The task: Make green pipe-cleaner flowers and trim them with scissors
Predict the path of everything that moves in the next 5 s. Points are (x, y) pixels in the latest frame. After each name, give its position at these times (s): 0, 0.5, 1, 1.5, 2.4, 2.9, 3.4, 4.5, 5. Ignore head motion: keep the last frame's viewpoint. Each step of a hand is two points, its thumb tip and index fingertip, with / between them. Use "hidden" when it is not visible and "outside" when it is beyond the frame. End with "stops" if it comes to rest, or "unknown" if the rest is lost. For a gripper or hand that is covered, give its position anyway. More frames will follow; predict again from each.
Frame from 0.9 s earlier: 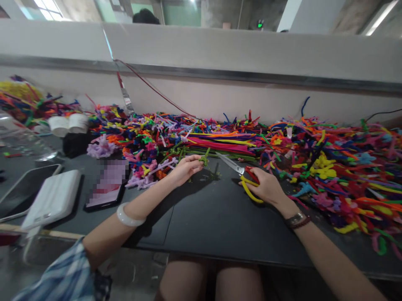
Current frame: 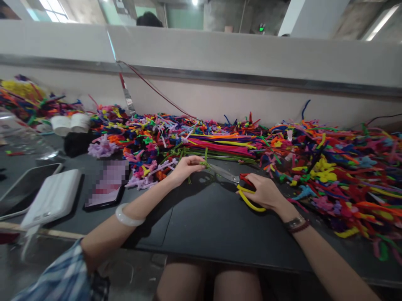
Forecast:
green pipe-cleaner flower: (205, 163) (206, 163) (207, 164) (205, 162) (206, 164) (205, 164) (206, 165) (210, 170) (210, 170)
left hand: (205, 167)/(205, 163) (206, 169)/(206, 165) (205, 168)/(206, 164) (205, 167)/(205, 162) (205, 168)/(204, 164) (206, 168)/(205, 164) (206, 169)/(206, 165) (58, 126)/(28, 101) unknown

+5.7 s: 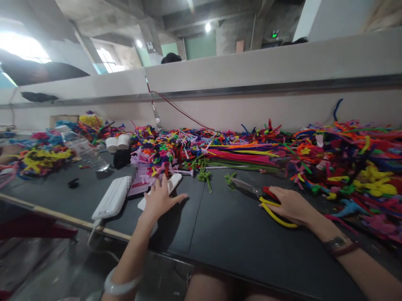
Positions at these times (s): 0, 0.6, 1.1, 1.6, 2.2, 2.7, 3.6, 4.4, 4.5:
scissors with red and yellow handles: (259, 194) (261, 192) (262, 192) (262, 193) (261, 192) (264, 188) (262, 194) (268, 189) (267, 190)
green pipe-cleaner flower: (230, 181) (229, 178) (228, 178) (226, 176) (227, 176) (225, 180) (220, 190) stops
left hand: (180, 192)/(167, 174) (226, 181)/(230, 171) (228, 180)/(230, 179) (227, 181)/(230, 179) (227, 179)/(230, 178) (225, 177)/(224, 177) (224, 185)/(222, 186) stops
right hand: (264, 202)/(266, 194) (264, 202)/(268, 194) (264, 203)/(269, 194) (264, 205)/(267, 194) (264, 202)/(267, 194) (267, 197)/(273, 185) (268, 200)/(270, 190) (267, 197)/(272, 185) (268, 197)/(273, 185)

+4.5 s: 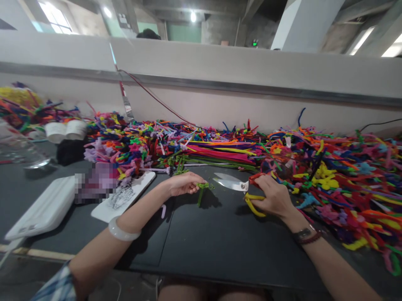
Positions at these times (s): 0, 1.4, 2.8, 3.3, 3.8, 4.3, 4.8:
green pipe-cleaner flower: (202, 188) (201, 188) (209, 176) (209, 176) (208, 173) stops
left hand: (206, 183)/(203, 185) (207, 181)/(200, 184) (210, 180)/(207, 176) (209, 180)/(207, 176) (207, 176)/(206, 171) (208, 178)/(207, 174) (208, 178)/(207, 175)
right hand: (246, 194)/(252, 183) (246, 197)/(249, 186) (242, 202)/(243, 189) stops

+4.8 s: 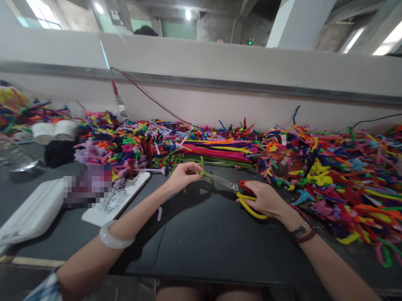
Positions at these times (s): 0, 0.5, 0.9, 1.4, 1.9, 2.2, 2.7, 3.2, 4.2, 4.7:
scissors with red and yellow handles: (237, 188) (237, 186) (237, 188) (236, 188) (238, 182) (237, 184) (237, 184) (241, 178) (238, 187) (238, 187)
green pipe-cleaner flower: (203, 172) (202, 170) (203, 171) (202, 171) (203, 170) (204, 171) (203, 171) (203, 170) (198, 186) (197, 187)
left hand: (204, 177)/(203, 174) (203, 174)/(202, 171) (203, 174)/(202, 171) (203, 174)/(202, 171) (203, 172)/(201, 169) (203, 173)/(200, 169) (204, 173)/(200, 170) (202, 169)/(201, 168) (203, 180)/(200, 181) (204, 180)/(200, 182)
right hand: (240, 198)/(241, 188) (240, 196)/(242, 185) (240, 198)/(241, 186) (241, 198)/(241, 187) (240, 193)/(242, 180) (241, 194)/(243, 181) (240, 195)/(241, 184) (242, 188)/(246, 177) (248, 193)/(249, 181) (247, 191)/(247, 182)

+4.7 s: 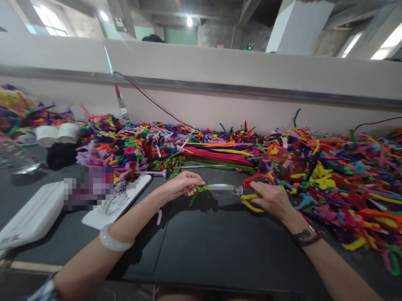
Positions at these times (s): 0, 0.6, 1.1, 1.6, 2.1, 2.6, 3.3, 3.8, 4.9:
green pipe-cleaner flower: (199, 191) (200, 188) (201, 190) (202, 188) (205, 176) (206, 176) (205, 176) (206, 178) (206, 173)
left hand: (205, 183)/(201, 185) (203, 180)/(202, 182) (205, 182)/(203, 185) (205, 181)/(203, 184) (205, 177)/(203, 172) (206, 178)/(204, 173) (206, 176)/(201, 174) (206, 176)/(200, 176) (204, 176)/(205, 172)
right hand: (249, 194)/(249, 185) (247, 194)/(250, 183) (249, 195)/(250, 184) (249, 190)/(250, 180) (243, 199)/(243, 185) (243, 202)/(241, 188) (242, 199)/(243, 185) (242, 198)/(243, 189) (241, 203)/(241, 194)

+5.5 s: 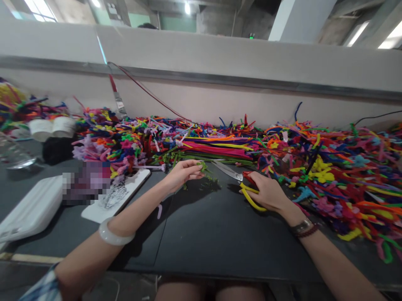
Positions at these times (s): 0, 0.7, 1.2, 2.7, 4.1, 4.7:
green pipe-cleaner flower: (203, 168) (200, 182) (200, 182) (200, 183) (200, 182) (203, 172)
left hand: (203, 167)/(201, 166) (202, 174)/(201, 175) (203, 175)/(201, 176) (201, 174)/(202, 176) (204, 175)/(199, 177) (202, 170)/(202, 167)

